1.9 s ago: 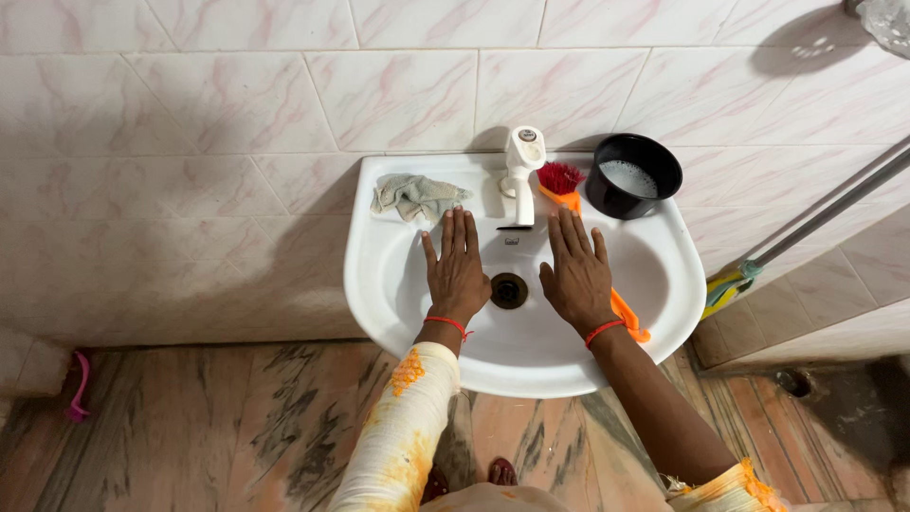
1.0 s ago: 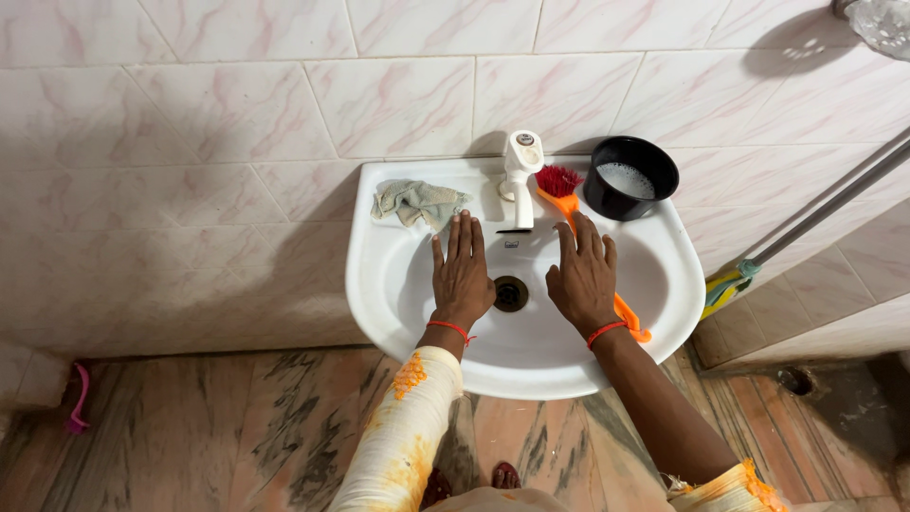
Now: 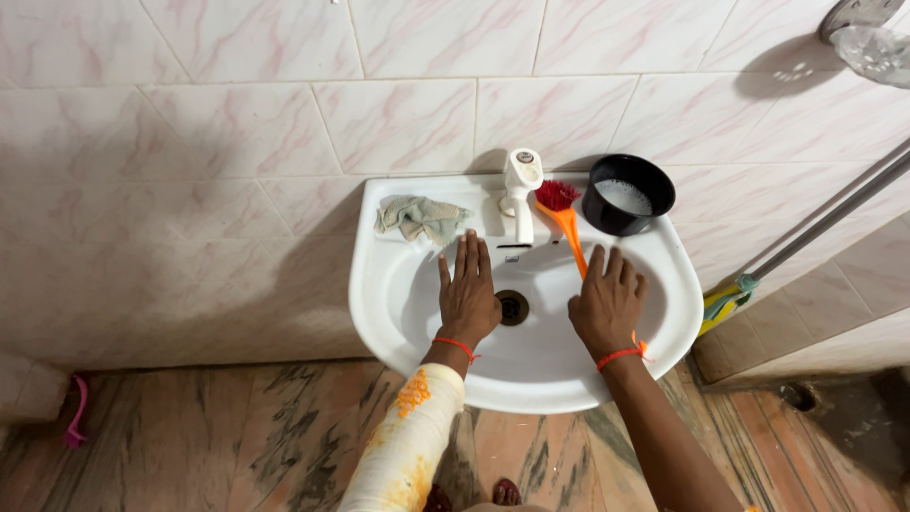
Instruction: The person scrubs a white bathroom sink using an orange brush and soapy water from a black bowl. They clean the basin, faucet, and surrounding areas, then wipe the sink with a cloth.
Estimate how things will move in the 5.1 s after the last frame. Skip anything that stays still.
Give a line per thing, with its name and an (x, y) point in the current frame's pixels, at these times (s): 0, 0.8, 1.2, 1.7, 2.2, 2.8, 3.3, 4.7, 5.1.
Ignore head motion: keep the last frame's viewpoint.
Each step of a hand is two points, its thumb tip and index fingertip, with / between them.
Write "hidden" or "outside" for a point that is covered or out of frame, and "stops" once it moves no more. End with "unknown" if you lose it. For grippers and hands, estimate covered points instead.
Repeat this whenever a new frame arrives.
orange scrub brush with red bristles: (576, 249) (628, 231) (741, 178) (711, 185) (708, 190) (697, 198) (755, 148) (633, 195) (632, 182)
black plastic bowl: (627, 195) (627, 195) (627, 195) (630, 192) (632, 196) (629, 199) (626, 190) (408, 185) (418, 187)
left hand: (488, 300)/(478, 241) (528, 326)/(516, 321) (616, 251)/(597, 192) (633, 231)/(609, 207) (634, 232)/(608, 216) (631, 237)/(613, 220) (626, 223)/(598, 207) (427, 218)/(396, 222) (443, 216)/(399, 187)
right hand: (586, 298)/(601, 246) (619, 302)/(629, 273) (738, 240)/(731, 189) (712, 210)/(702, 194) (721, 211)/(712, 201) (715, 212)/(703, 203) (790, 193)/(783, 170) (656, 216)/(656, 205) (665, 242)/(662, 193)

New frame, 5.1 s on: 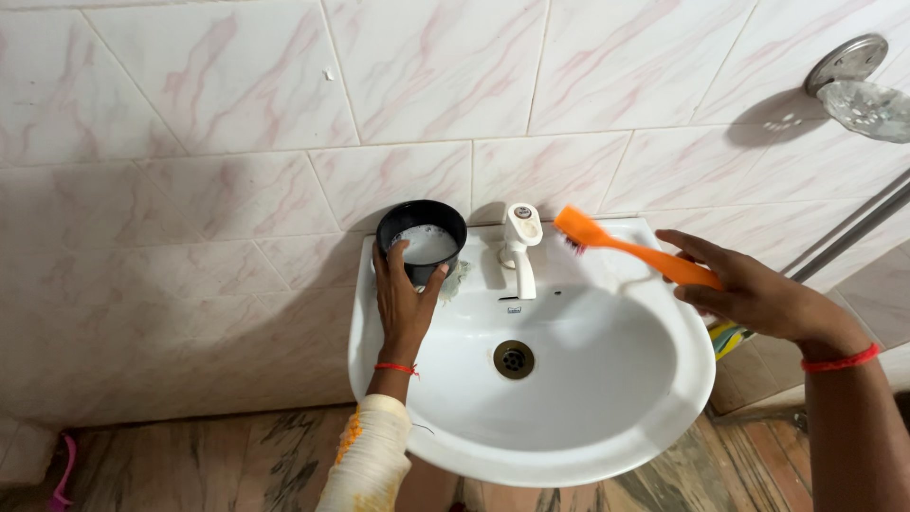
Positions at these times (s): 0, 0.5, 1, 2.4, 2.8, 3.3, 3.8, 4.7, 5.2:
orange scrub brush with red bristles: (637, 250) (635, 250) (643, 257) (622, 262) (635, 249) (637, 254) (648, 242) (634, 249) (616, 263)
black plastic bowl: (421, 240) (418, 235) (425, 243) (430, 242) (434, 247) (432, 246) (434, 246) (440, 250) (443, 249)
left hand: (447, 268)/(402, 240) (440, 268)/(398, 245) (444, 275)/(412, 264) (447, 278)/(415, 261) (451, 283)/(421, 284) (448, 282)/(420, 282) (452, 283)/(424, 279) (456, 284)/(428, 275) (461, 282)/(414, 242)
right hand: (673, 290)/(665, 239) (662, 272)/(664, 256) (664, 282)/(666, 262) (662, 278)/(661, 259) (662, 267)/(659, 251) (659, 267)/(672, 258) (666, 261)/(681, 251) (659, 259)/(675, 250) (652, 273)/(665, 262)

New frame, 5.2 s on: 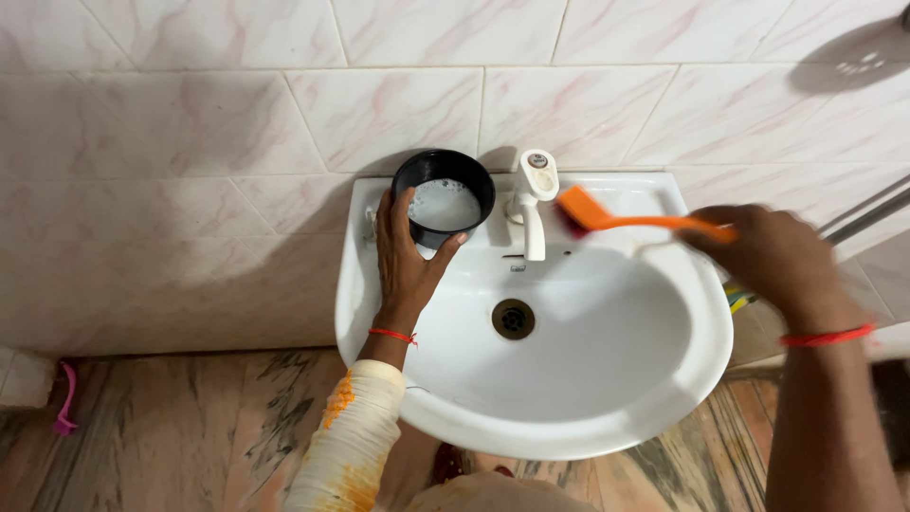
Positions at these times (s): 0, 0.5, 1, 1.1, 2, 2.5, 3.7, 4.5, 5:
orange scrub brush with red bristles: (643, 222) (684, 225) (631, 227) (660, 210) (681, 221) (686, 219) (722, 225) (652, 231) (642, 219)
black plastic bowl: (442, 196) (441, 191) (443, 192) (443, 195) (440, 190) (442, 193) (449, 198) (446, 193) (466, 201)
left hand: (462, 235)/(410, 187) (460, 238)/(422, 216) (462, 241)/(425, 212) (463, 242)/(422, 201) (462, 239)/(410, 189) (461, 240)/(415, 196) (464, 245)/(429, 225) (462, 240)/(424, 213) (474, 246)/(438, 229)
right hand: (685, 236)/(701, 223) (711, 248)/(723, 233) (680, 240)/(690, 223) (688, 232)/(700, 220) (712, 243)/(713, 219) (722, 238)/(724, 224) (743, 247)/(751, 230) (703, 246)/(709, 224) (688, 234)/(691, 215)

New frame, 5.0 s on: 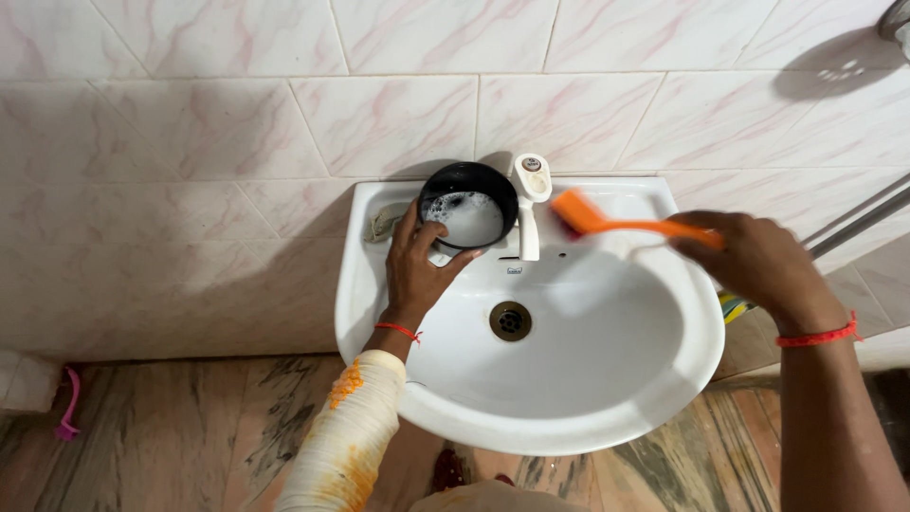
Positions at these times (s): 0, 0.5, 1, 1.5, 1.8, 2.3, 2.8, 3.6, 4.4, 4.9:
orange scrub brush with red bristles: (636, 225) (669, 222) (662, 228) (642, 240) (687, 237) (625, 228) (626, 221) (666, 220) (642, 223) (534, 222)
black plastic bowl: (468, 208) (468, 207) (464, 206) (464, 206) (459, 203) (464, 207) (464, 208) (439, 196) (439, 203) (457, 212)
left hand: (475, 250)/(441, 234) (478, 251)/(444, 228) (475, 251)/(443, 220) (476, 251)/(440, 242) (472, 247)/(437, 247) (476, 253)/(444, 241) (474, 250)/(440, 243) (455, 238)/(420, 237) (457, 242)/(423, 240) (465, 256)/(434, 248)
right hand: (679, 237)/(682, 220) (693, 243)/(704, 234) (695, 242)/(709, 234) (687, 253)/(697, 241) (729, 256)/(746, 243) (669, 242)/(679, 229) (663, 234)/(674, 217) (692, 244)/(702, 232) (676, 247)/(688, 235) (570, 244)/(574, 212)

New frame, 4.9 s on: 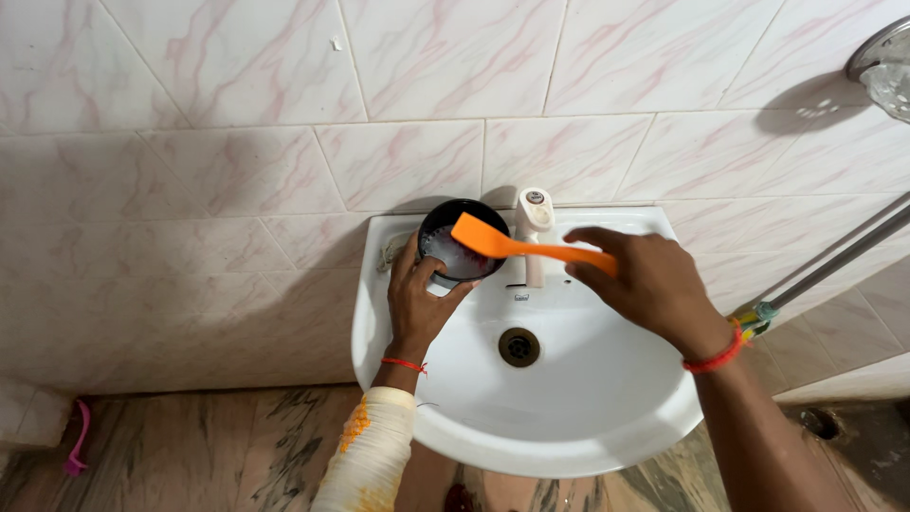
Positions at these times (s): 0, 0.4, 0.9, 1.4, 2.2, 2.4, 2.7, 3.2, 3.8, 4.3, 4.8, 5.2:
orange scrub brush with red bristles: (537, 250) (520, 242) (594, 286) (545, 351) (587, 338) (524, 351) (610, 330) (596, 333) (585, 341) (539, 364) (526, 369) (513, 364)
right hand: (572, 270)/(575, 240) (551, 251)/(548, 235) (668, 309)/(648, 305) (587, 357)/(580, 341) (612, 352)/(610, 335) (560, 371)/(555, 352) (633, 348)/(632, 333) (614, 347)/(614, 331) (623, 348)/(622, 338) (581, 354)/(578, 344) (578, 355)/(574, 349) (569, 389)/(545, 359)

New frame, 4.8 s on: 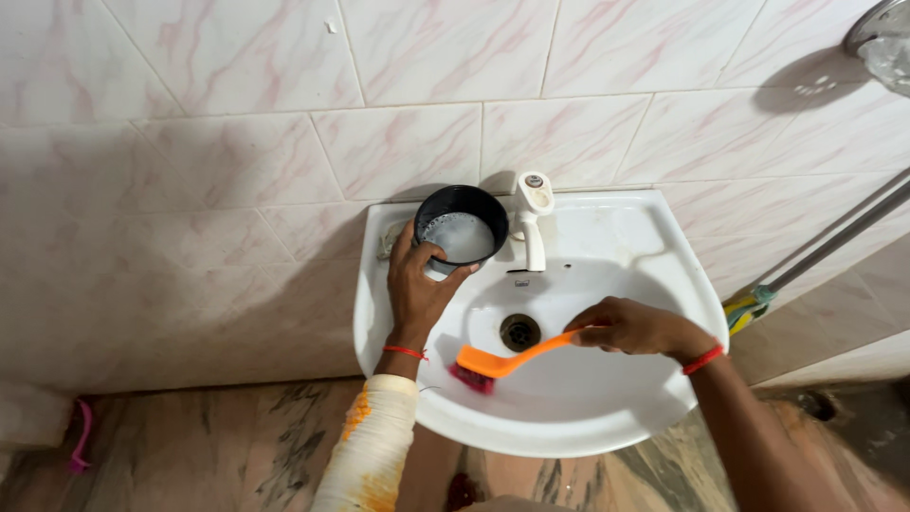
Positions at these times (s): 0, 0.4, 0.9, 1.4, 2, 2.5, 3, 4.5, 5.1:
orange scrub brush with red bristles: (529, 354) (516, 348) (523, 342) (569, 327) (588, 313) (586, 341) (608, 343) (611, 312) (577, 320)
right hand: (581, 339)/(577, 333) (572, 372)/(548, 343) (561, 357)/(548, 333) (593, 344)/(586, 331) (609, 316)/(613, 306) (617, 328)/(620, 319) (642, 320)/(642, 305) (639, 328)/(628, 309) (616, 333)/(610, 314)

